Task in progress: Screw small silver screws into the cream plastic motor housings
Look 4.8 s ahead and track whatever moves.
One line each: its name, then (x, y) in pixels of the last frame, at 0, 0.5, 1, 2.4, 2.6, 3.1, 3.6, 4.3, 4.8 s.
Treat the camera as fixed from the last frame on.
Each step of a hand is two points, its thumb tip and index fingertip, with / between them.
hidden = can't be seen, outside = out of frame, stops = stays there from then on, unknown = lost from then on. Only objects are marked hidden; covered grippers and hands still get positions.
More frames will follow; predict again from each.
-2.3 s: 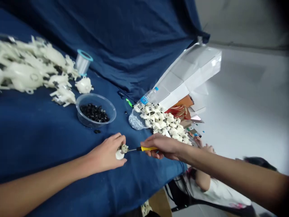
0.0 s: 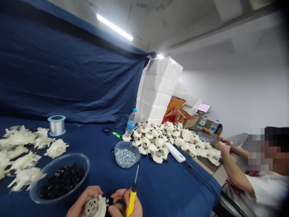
yellow-handled screwdriver: hidden (134, 193) (123, 195) (123, 193) (131, 182) (123, 193) (113, 193) (114, 195) (113, 188)
cream plastic motor housing: hidden (92, 211) hidden hidden outside outside outside outside outside

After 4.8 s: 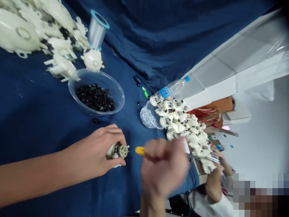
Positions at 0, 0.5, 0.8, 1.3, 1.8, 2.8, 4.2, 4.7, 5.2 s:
yellow-handled screwdriver: (171, 154) (149, 150) (182, 159) (175, 157) (150, 152) (175, 160) (166, 176) (164, 173) (161, 170)
cream plastic motor housing: (117, 153) (117, 158) (118, 158) (118, 158) (116, 157) (116, 158) (129, 161) (128, 164) (125, 161)
right hand: (184, 129)/(169, 155) (169, 130)/(158, 156) (189, 136)/(175, 165) (176, 129)/(166, 155) (172, 131)/(159, 152) (188, 142)/(172, 165) (151, 160)/(145, 154) (152, 157)/(143, 152) (151, 156)/(142, 150)

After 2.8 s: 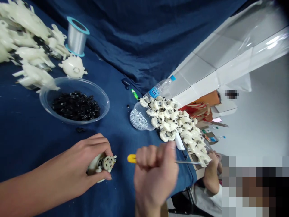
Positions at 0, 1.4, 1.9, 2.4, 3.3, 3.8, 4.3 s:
yellow-handled screwdriver: (160, 160) (153, 177) (151, 175) (149, 171) (149, 177) (155, 182) (157, 184)
cream plastic motor housing: (103, 165) (113, 168) (112, 171) (111, 167) (116, 171) (118, 170) (118, 170)
right hand: (172, 140)/(158, 165) (137, 163)/(131, 157) (138, 160)/(129, 156) (138, 159)/(129, 153) (135, 165)/(130, 166) (132, 166)/(135, 162) (132, 169)/(136, 164)

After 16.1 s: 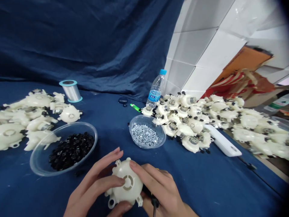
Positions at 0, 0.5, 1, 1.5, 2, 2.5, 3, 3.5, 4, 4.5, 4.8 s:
yellow-handled screwdriver: (155, 201) (152, 196) (153, 197) (153, 197) (154, 210) (154, 209) (177, 180) (172, 175) (169, 174) (182, 167) (126, 158)
cream plastic motor housing: (126, 183) (127, 178) (128, 180) (129, 178) (129, 190) (127, 191) (127, 184) (126, 193) (129, 195) (132, 198) (130, 206)
left hand: (121, 190)/(125, 183) (120, 186)/(126, 174) (128, 190)/(121, 166) (127, 187)/(120, 166) (129, 198)/(115, 174) (127, 199)/(120, 168) (129, 190)/(123, 155) (119, 210)/(139, 214) (121, 198)/(133, 178) (128, 214)/(138, 182) (121, 212)/(140, 188)
right hand: (142, 187)/(132, 163) (141, 186)/(131, 162) (144, 186)/(136, 163) (137, 189)/(138, 161) (137, 201)/(138, 167) (137, 204)/(136, 172) (163, 165)/(159, 154) (160, 164)/(154, 155) (159, 163)/(151, 156) (165, 152)/(161, 147) (113, 155)/(101, 156)

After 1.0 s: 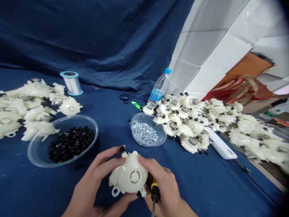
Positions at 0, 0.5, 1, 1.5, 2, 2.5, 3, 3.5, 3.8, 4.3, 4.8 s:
yellow-handled screwdriver: (155, 193) (155, 193) (156, 205) (156, 204) (179, 178) (175, 173) (171, 171) (184, 165) (130, 153) (80, 127) (149, 165)
cream plastic motor housing: (130, 175) (131, 174) (132, 185) (130, 186) (127, 179) (127, 188) (128, 190) (132, 193) (130, 200) (131, 197) (129, 202)
left hand: (129, 185)/(123, 160) (128, 182)/(122, 161) (131, 193)/(119, 168) (129, 194)/(124, 163) (129, 185)/(125, 150) (119, 204)/(139, 209) (121, 192)/(133, 174) (127, 208)/(138, 177) (121, 206)/(141, 184) outside/(143, 180) (124, 214)/(143, 188)
right hand: (145, 182)/(139, 159) (137, 184)/(141, 156) (138, 196)/(141, 162) (137, 199)/(140, 168) (166, 162)/(163, 151) (163, 161)/(157, 152) (161, 160)/(154, 153) (168, 149)/(165, 144) (116, 149)/(104, 149) (73, 135)/(78, 130) (120, 162)/(117, 156)

